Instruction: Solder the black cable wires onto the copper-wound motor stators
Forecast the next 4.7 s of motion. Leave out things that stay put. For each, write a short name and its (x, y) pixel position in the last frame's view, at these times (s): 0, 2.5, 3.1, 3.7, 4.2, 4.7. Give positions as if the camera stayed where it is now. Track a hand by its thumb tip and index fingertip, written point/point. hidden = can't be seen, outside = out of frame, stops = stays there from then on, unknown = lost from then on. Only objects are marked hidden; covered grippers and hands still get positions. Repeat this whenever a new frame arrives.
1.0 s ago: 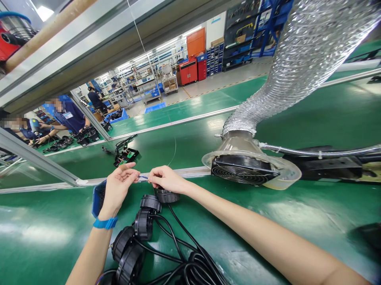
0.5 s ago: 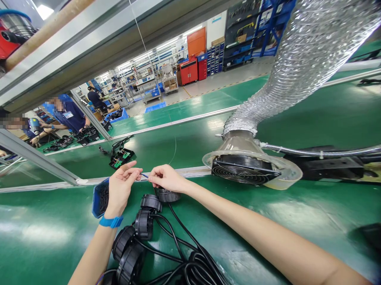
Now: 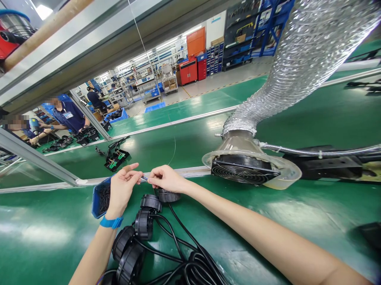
black round motor housing with cable: (167, 195) (182, 185) stops
black round motor housing with cable: (151, 204) hidden hidden (152, 203) (158, 206) (157, 211)

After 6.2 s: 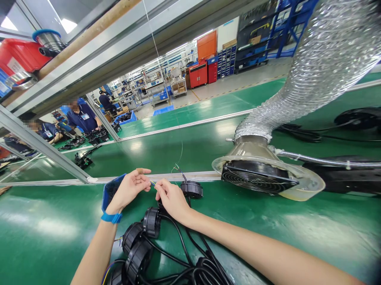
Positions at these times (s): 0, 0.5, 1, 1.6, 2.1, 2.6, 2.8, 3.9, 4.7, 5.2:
black round motor housing with cable: (163, 208) (163, 209) (164, 208) (164, 208) (163, 208) (164, 209) (164, 208) (165, 208) (181, 198) (191, 192)
left hand: (151, 181)/(151, 172) (148, 176)/(145, 169) (148, 176)/(144, 169) (149, 176)/(146, 170) (153, 179)/(149, 175) (148, 173)/(144, 169) (151, 174)/(147, 169) (152, 181)/(149, 180) (122, 185)/(119, 188) (125, 188)/(124, 187)
right hand: (158, 185)/(156, 192) (157, 186)/(156, 193) (157, 186)/(156, 193) (157, 187)/(156, 193) (157, 186)/(157, 193) (157, 187)/(156, 193) (158, 187)/(156, 193) (157, 193)/(160, 194) (158, 187)/(153, 174) (156, 217)/(162, 213)

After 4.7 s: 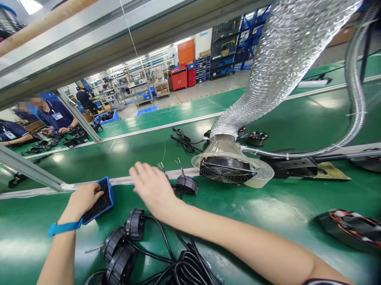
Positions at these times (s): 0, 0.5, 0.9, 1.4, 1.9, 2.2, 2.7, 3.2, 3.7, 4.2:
black round motor housing with cable: (162, 197) (172, 190) stops
black round motor housing with cable: (136, 224) (139, 219) (142, 215) (145, 210) (147, 208) (147, 208) stops
left hand: (102, 189)/(100, 192) (106, 192)/(105, 191) (101, 187)/(104, 186) (100, 186)/(103, 183) (100, 186)/(102, 186) (102, 185)/(103, 187) (102, 186)/(102, 188) (104, 189)/(103, 191) (125, 177)/(121, 173) (133, 178)/(129, 173)
right hand: (140, 188)/(135, 175) (140, 219)/(146, 213) (147, 198)/(146, 199) (139, 189)/(136, 192) (141, 183)/(140, 188) (140, 185)/(140, 189) (138, 187)/(139, 192) stops

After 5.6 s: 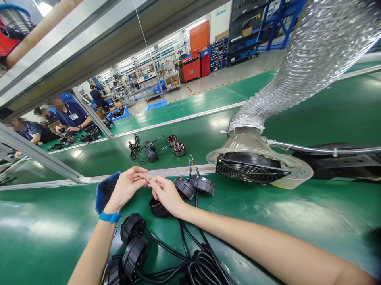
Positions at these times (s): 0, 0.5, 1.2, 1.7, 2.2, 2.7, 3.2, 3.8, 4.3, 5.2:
left hand: (150, 180)/(148, 172) (142, 172)/(139, 166) (144, 174)/(143, 166) (144, 174)/(145, 169) (143, 177)/(144, 169) (148, 181)/(147, 169) (118, 185)/(118, 187) (118, 184)/(117, 187) (142, 181)/(138, 182) (140, 182)/(137, 182)

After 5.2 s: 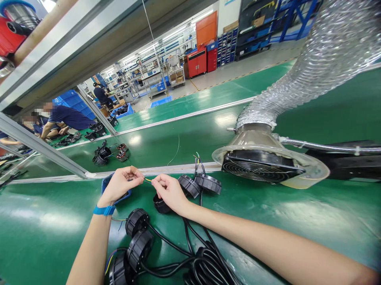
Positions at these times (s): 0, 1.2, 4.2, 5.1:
left hand: (145, 179)/(141, 179) (144, 176)/(139, 183) (161, 173)/(158, 173) (155, 177)/(153, 163)

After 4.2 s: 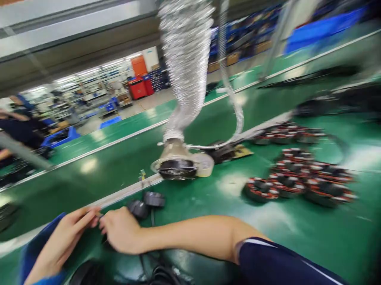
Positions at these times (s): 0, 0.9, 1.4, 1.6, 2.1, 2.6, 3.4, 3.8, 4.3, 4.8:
black round motor housing with cable: (108, 242) (104, 248) (104, 248) (110, 243) (118, 237) (126, 230) stops
left hand: (101, 209)/(102, 208) (94, 217)/(94, 199) (40, 242)/(44, 224) outside outside outside outside outside outside outside
right hand: (95, 228)/(96, 239) (99, 224)/(96, 239) (95, 228)/(95, 240) (98, 228)/(103, 237) (77, 265)/(78, 243) outside/(65, 280) (80, 284)/(88, 273) (87, 265)/(100, 256) (84, 272)/(101, 256) (81, 268)/(98, 269)

